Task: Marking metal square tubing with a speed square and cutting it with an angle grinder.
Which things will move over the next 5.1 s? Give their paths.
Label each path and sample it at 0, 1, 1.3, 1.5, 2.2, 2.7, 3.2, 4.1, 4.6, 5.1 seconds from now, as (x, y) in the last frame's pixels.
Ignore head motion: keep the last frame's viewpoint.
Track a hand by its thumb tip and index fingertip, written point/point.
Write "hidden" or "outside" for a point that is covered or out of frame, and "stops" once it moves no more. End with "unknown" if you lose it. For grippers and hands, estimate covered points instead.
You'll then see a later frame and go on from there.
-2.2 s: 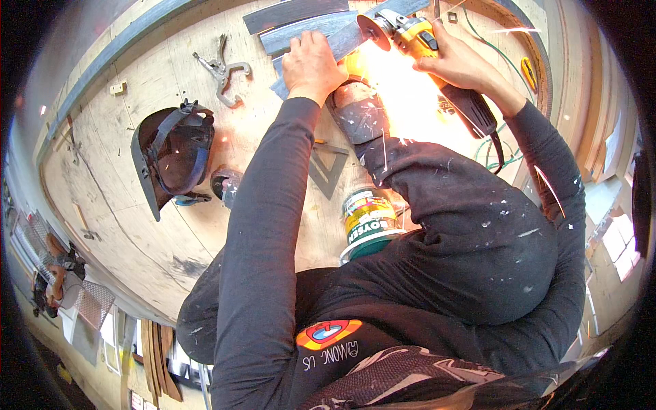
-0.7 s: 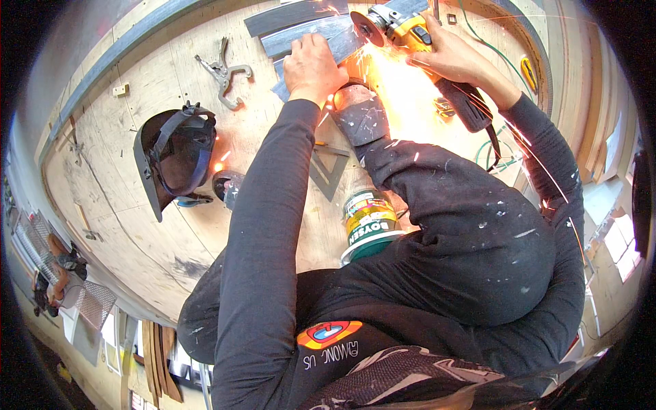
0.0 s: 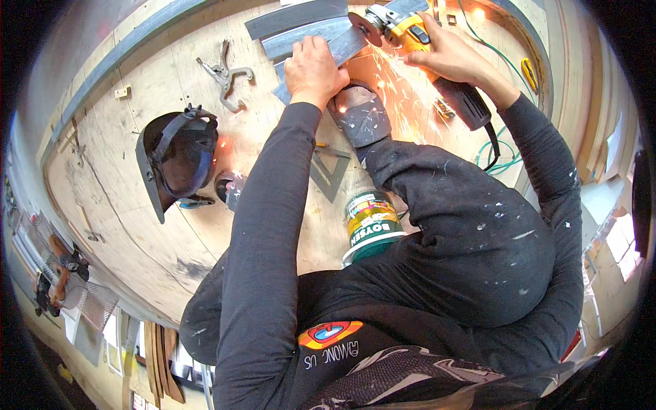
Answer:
yellow angle grinder: (424, 51) (438, 71) (437, 76) (436, 72) (433, 64) (432, 62) (430, 60) (428, 60) stops
right hand: (411, 56)/(420, 16) (428, 82)/(434, 37) (427, 85)/(434, 39) (425, 82)/(434, 37) (420, 76)/(429, 30) (419, 72)/(427, 29) (421, 70)/(427, 29) (418, 70)/(427, 26) (414, 68)/(425, 23) (412, 67)/(421, 21)

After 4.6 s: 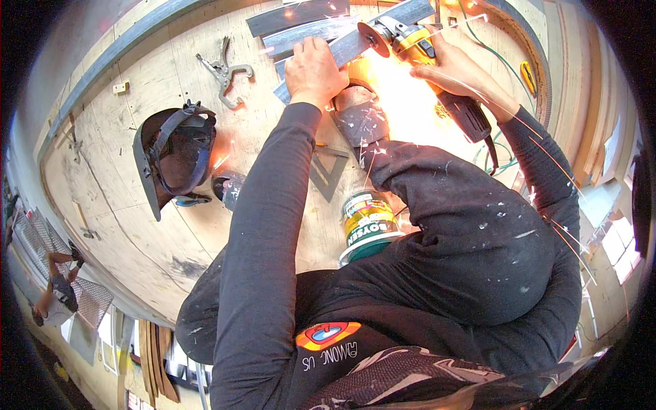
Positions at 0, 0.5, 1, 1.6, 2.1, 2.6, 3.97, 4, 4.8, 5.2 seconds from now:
yellow angle grinder: (426, 60) (426, 59) (431, 70) (464, 77) (445, 79) (427, 56) (441, 68) (442, 69) (444, 84) (435, 67)
left hand: (343, 66)/(320, 48) (345, 63)/(321, 46) (338, 67)/(320, 48) (348, 67)/(342, 43) (345, 60)/(328, 36) (347, 57)/(330, 37) (348, 63)/(342, 35) stops
right hand: (415, 68)/(426, 25) (413, 68)/(422, 22) (421, 82)/(427, 37) (453, 79)/(465, 50) (434, 85)/(452, 48) (413, 68)/(428, 25) (430, 74)/(438, 34) (430, 76)/(439, 35) (433, 92)/(447, 54) (422, 73)/(440, 34)

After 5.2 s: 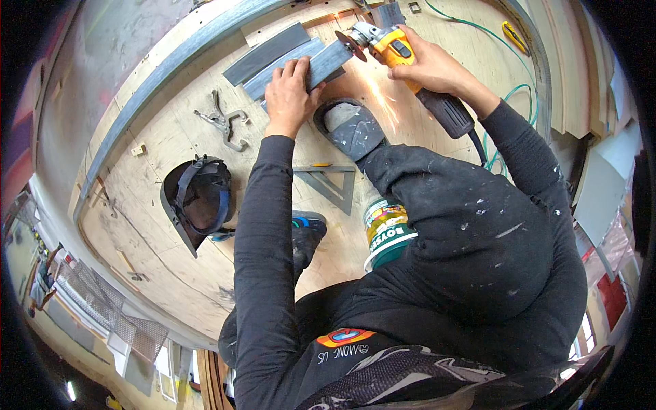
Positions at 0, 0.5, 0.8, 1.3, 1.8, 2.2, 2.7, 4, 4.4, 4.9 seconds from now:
yellow angle grinder: (406, 61) (404, 64) (410, 74) (414, 72) (414, 71) (415, 70) (422, 78) (421, 81) (414, 72) (430, 91)
right hand: (394, 73)/(401, 26) (392, 77)/(404, 31) (399, 86)/(410, 41) (402, 86)/(413, 38) (402, 85)/(411, 37) (403, 85)/(412, 38) (409, 90)/(420, 44) (409, 93)/(417, 48) (401, 86)/(409, 38) (425, 78)/(424, 54)

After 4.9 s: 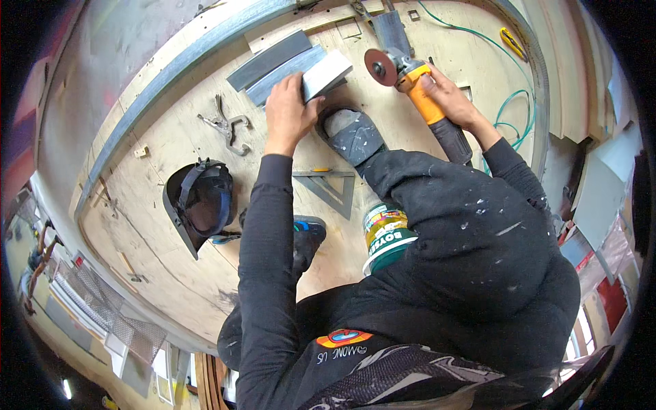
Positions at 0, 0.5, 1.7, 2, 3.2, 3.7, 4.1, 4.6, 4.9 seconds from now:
yellow angle grinder: (424, 98) (456, 84) (473, 88) (475, 91) stops
galvanized square tube piece: (314, 80) (301, 94) (303, 112) (307, 109) (278, 135) (502, 129) (519, 138) (532, 133) (540, 130)
galvanized square tube piece: (336, 84) (336, 84) (321, 102) (319, 100) (309, 181) (293, 193) (279, 204) (262, 217) (197, 288)
left hand: (318, 98)/(301, 74) (298, 115)/(284, 88) (310, 135)/(287, 114) (303, 141)/(287, 124) (301, 152)/(288, 136) (313, 172)/(315, 162) (320, 176)/(324, 166) (274, 203)/(283, 191) (182, 280)/(190, 251)
right hand: (419, 85)/(420, 62) (471, 68)/(439, 71) (466, 97)/(467, 91) (468, 102)/(479, 98) (305, 147)/(300, 111) (499, 131)/(498, 119) (516, 139)/(527, 137) (486, 120)/(493, 112) (364, 107)/(362, 95)

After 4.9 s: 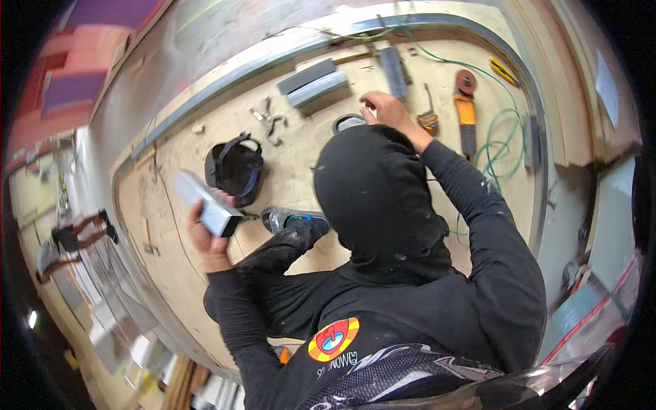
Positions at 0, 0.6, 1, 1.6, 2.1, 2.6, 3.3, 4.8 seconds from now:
galvanized square tube offcut: (393, 72) (393, 72) (393, 72) (393, 72) (393, 72) (393, 72) (378, 66) (249, 30)
galvanized square tube piece: (208, 205) (252, 271) (261, 231) (166, 262) stops
dark grey square tube piece: (306, 76) (306, 76) (332, 74) (293, 61) (184, 128) (184, 176) (170, 218) (177, 210)
galvanized square tube piece: (317, 89) (317, 89) (338, 86) (300, 75) (185, 140) (177, 166) (163, 203) (182, 212)
left hand: (198, 204)/(213, 190) (233, 276)/(241, 270) (232, 248)/(235, 241) (202, 178)/(196, 158) (179, 143)/(197, 122) (184, 178)/(186, 163) (149, 211)/(164, 191) (172, 217)/(201, 202)
right hand: (364, 110)/(364, 103) (342, 78)/(322, 57) (360, 89)/(343, 63) (313, 80)/(303, 47) (183, 148)/(188, 131) (340, 114)/(335, 107) (371, 85)/(385, 65) (358, 144)/(361, 143)

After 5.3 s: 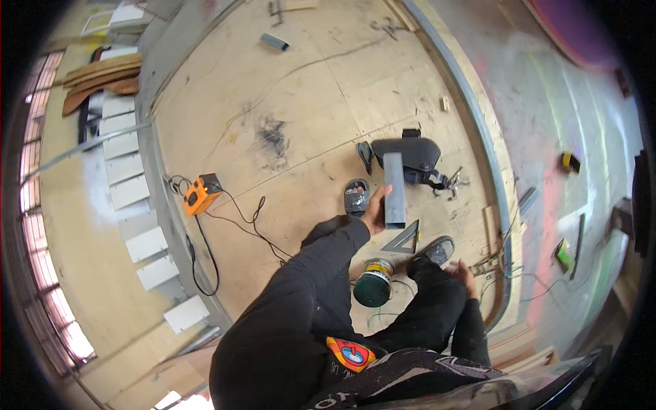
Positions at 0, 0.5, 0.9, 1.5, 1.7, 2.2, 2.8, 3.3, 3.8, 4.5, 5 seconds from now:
dark grey square tube piece: (397, 195) (349, 293) (226, 274) (146, 129) (159, 97) (130, 58) (111, 57) (144, 67) (163, 70) stops
galvanized square tube piece: (393, 190) (366, 271) (303, 241) (195, 250) (188, 265) (170, 231) (125, 153) (128, 158) (128, 106) (143, 100) (173, 165)
left hand: (386, 185)/(401, 195) (364, 273)/(376, 266) (316, 262)/(291, 238) (195, 253)/(198, 250) (181, 262)/(190, 256) (160, 229)/(171, 230) (122, 151)/(126, 156) (123, 156)/(129, 171) (123, 105)/(125, 120) (139, 99)/(147, 104) (168, 160)/(179, 167)
right hand: (460, 259)/(449, 262) (410, 267)/(407, 267) (287, 253)/(305, 234) (219, 99)/(236, 96) (219, 79)/(237, 81) (168, 69)/(185, 59) (138, 65)/(146, 55) (166, 71)/(170, 65) (185, 71)/(186, 66) (198, 61)/(202, 58) (168, 81)/(175, 77)

